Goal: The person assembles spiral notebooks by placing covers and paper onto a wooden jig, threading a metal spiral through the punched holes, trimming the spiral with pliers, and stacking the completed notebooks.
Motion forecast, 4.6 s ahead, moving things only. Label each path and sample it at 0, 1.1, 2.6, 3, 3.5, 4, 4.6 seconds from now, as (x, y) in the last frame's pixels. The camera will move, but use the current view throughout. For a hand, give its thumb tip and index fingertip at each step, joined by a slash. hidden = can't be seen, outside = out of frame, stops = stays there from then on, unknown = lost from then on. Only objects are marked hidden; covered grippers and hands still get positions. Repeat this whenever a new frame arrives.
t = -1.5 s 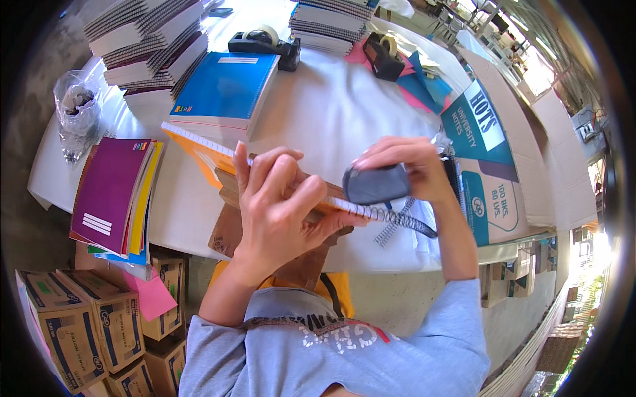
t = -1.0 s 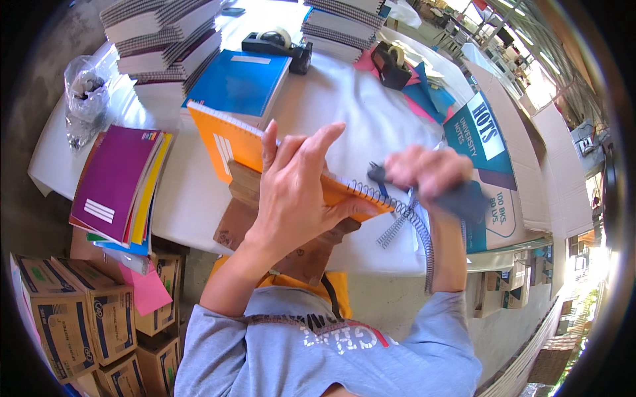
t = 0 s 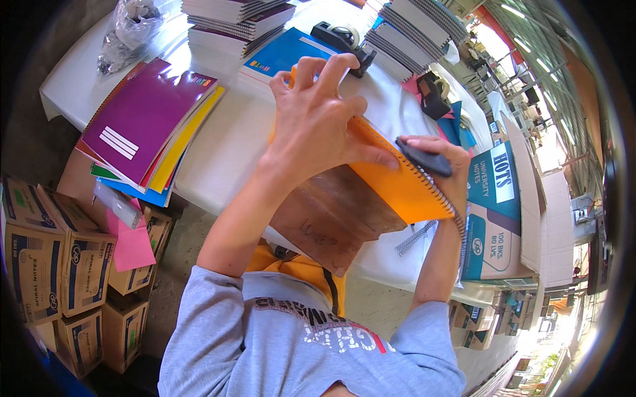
orange notebook: (378, 177) (368, 159) (397, 77) (358, 97) (325, 147) (329, 149) (130, 87)
black rubber pad: (424, 157) (389, 101) hidden (394, 129) stops
blue-handled pliers: hidden hidden (403, 199) (427, 186) (362, 262) (344, 264) (414, 173)
metal spiral coil: (429, 183) (396, 150) (403, 15) (405, 135) (380, 167) (381, 169) (88, 60)
left hand: (383, 164)/(354, 120) (361, 128)/(328, 71) outside (369, 179)/(374, 162) (336, 211)/(368, 198) (346, 213)/(363, 198) (67, 112)/(69, 109)
right hand: (423, 161)/(417, 150) (398, 117)/(391, 99) (398, 201)/(414, 182) (417, 195)/(429, 181) (357, 269)/(377, 234) (341, 279)/(342, 246) (407, 177)/(416, 161)

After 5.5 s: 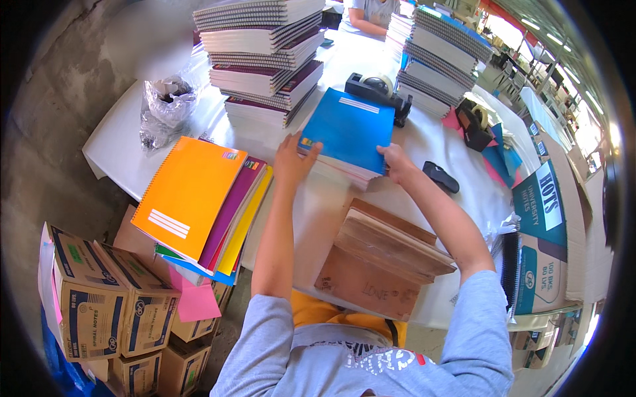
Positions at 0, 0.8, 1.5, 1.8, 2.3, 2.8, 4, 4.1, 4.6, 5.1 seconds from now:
light blue notebook: (348, 129) (358, 133) (344, 133) (353, 132) (365, 126) (390, 202) (381, 236) (393, 207) (403, 162) (385, 211)
left hand: (324, 147)/(297, 135) (340, 168)/(313, 144) (333, 171)/(308, 143) unknown
right hand: (377, 141)/(374, 148) (391, 146)/(398, 138) (372, 147)/(377, 129) (388, 148)/(395, 137) (393, 129)/(396, 112) (510, 223)/(521, 168) (418, 286)/(427, 276) (439, 275)/(448, 264) (459, 242)/(467, 234) (487, 238)/(500, 230)

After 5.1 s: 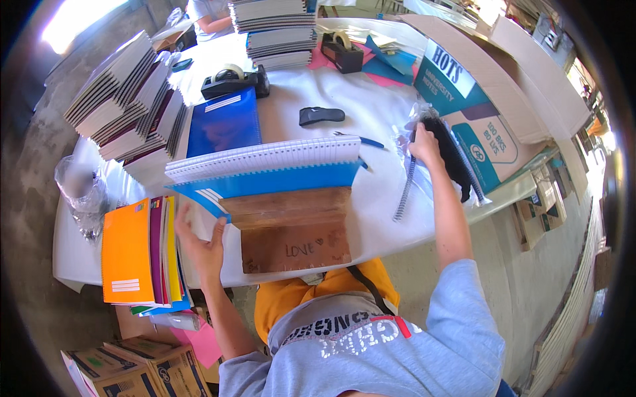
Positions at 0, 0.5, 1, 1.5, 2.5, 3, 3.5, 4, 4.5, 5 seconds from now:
light blue notebook: (268, 177) (244, 180) (251, 175) (251, 182) (224, 184) (245, 194) (240, 189) (241, 188) (291, 179) (299, 180)
black rubber pad: (322, 116) (322, 116) (322, 116) (322, 116) (322, 116) (317, 96) (385, 166) (334, 159) (342, 124) (323, 146)
metal spiral coil: (413, 149) (391, 117) (391, 134) (387, 131) (381, 165) (378, 171) (378, 180) (392, 176) (371, 163) (348, 163)
left hand: (218, 219)/(193, 207) (360, 163)/(315, 143) (355, 160)/(327, 153) (358, 162)/(328, 157) (325, 182)/(283, 180) (354, 186)/(312, 166) (348, 178)/(307, 173) (350, 191)/(294, 127) (293, 177)/(240, 166) (276, 176)/(226, 166)
right hand: (409, 142)/(419, 127) (396, 119)/(383, 107) (379, 146)/(368, 133) (379, 148)/(369, 132) (360, 145)/(338, 146) (331, 101)/(321, 96) (376, 169)/(364, 162) (353, 152)/(335, 150) (325, 142)/(317, 143) (301, 136)/(286, 139)

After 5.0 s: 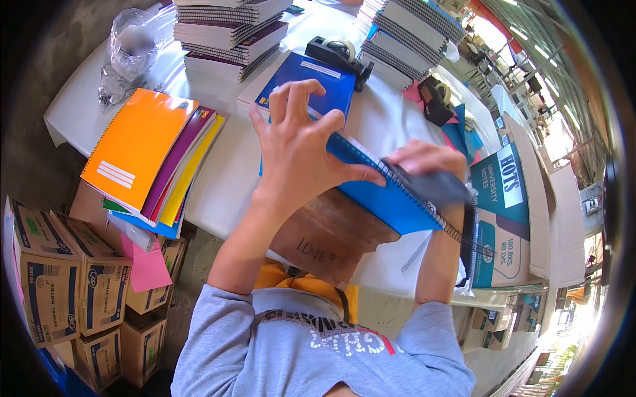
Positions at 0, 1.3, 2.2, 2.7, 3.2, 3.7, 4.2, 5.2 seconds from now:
light blue notebook: (368, 189) (364, 179) (348, 179) (321, 54) (321, 161) (325, 158) (324, 146) (156, 131)
black rubber pad: (429, 185) (400, 147) (339, 121) (387, 122) stops
blue-handled pliers: hidden hidden hidden (402, 180) (401, 251) (368, 268) (359, 267) (406, 171)
metal spiral coil: (429, 208) (384, 169) (365, 162) (297, 21) (382, 185) (384, 184) (385, 161) (125, 169)
left hand: (374, 178)/(338, 136) (341, 146)/(285, 96) (309, 119)/(287, 111) (263, 69)/(228, 58) (344, 226)/(361, 210) (328, 230)/(367, 210) (317, 201)/(326, 187) (157, 187)/(142, 184)
right hand: (405, 159)/(396, 153) (370, 126)/(352, 106) (361, 132)/(352, 118) (395, 189)/(412, 177) (388, 257)/(404, 228) (355, 274)/(373, 245) (369, 276)/(363, 247) (385, 138)/(389, 133)

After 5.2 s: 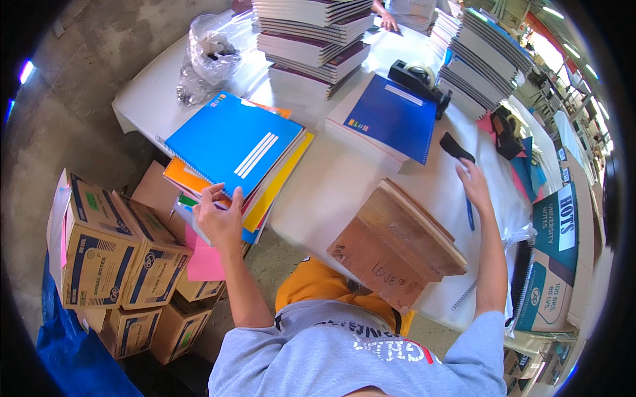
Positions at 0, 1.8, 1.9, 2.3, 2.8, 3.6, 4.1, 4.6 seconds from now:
dark blue notebook: (392, 117) (376, 117) (376, 116) (372, 117) (375, 116) (375, 115) (382, 115) (383, 115)
left hand: (234, 195)/(218, 191) (339, 119)/(325, 111) stops
right hand: (452, 166)/(455, 160) (401, 133)/(409, 124) (401, 133)/(408, 124) (390, 133)/(401, 120) (399, 136)/(410, 125) (394, 131)/(402, 122) (391, 128)/(410, 126) (397, 111)/(420, 113)

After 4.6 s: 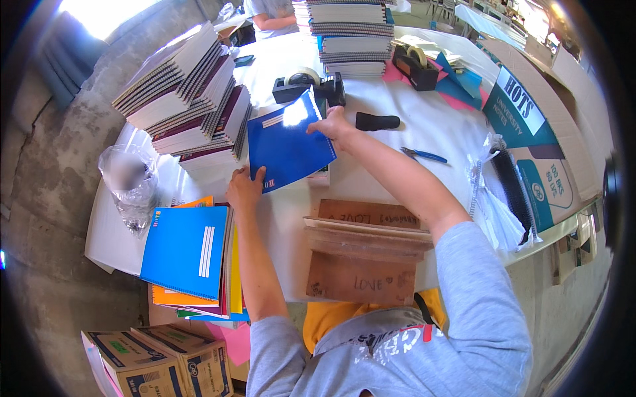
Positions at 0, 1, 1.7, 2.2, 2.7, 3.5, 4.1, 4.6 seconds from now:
dark blue notebook: (289, 144) (322, 244) (372, 264) (366, 239) (341, 147) (338, 197) (409, 197) (377, 200)
metal spiral coil: hidden hidden hidden hidden hidden (464, 201) (492, 202) (492, 224)
left hand: (263, 168)/(245, 166) (253, 237)/(223, 209) (298, 265)/(267, 248) (319, 271)/(294, 261) (296, 205)/(280, 189) (293, 240)/(286, 227) (429, 209)/(396, 177) (465, 208)/(449, 193)
right hand: (302, 128)/(327, 111) (390, 215)/(315, 195) (432, 266)/(459, 218) (415, 275)/(426, 257) (431, 201)/(437, 180) (471, 176)/(478, 164) (485, 174)/(471, 166) (495, 195)/(483, 188)

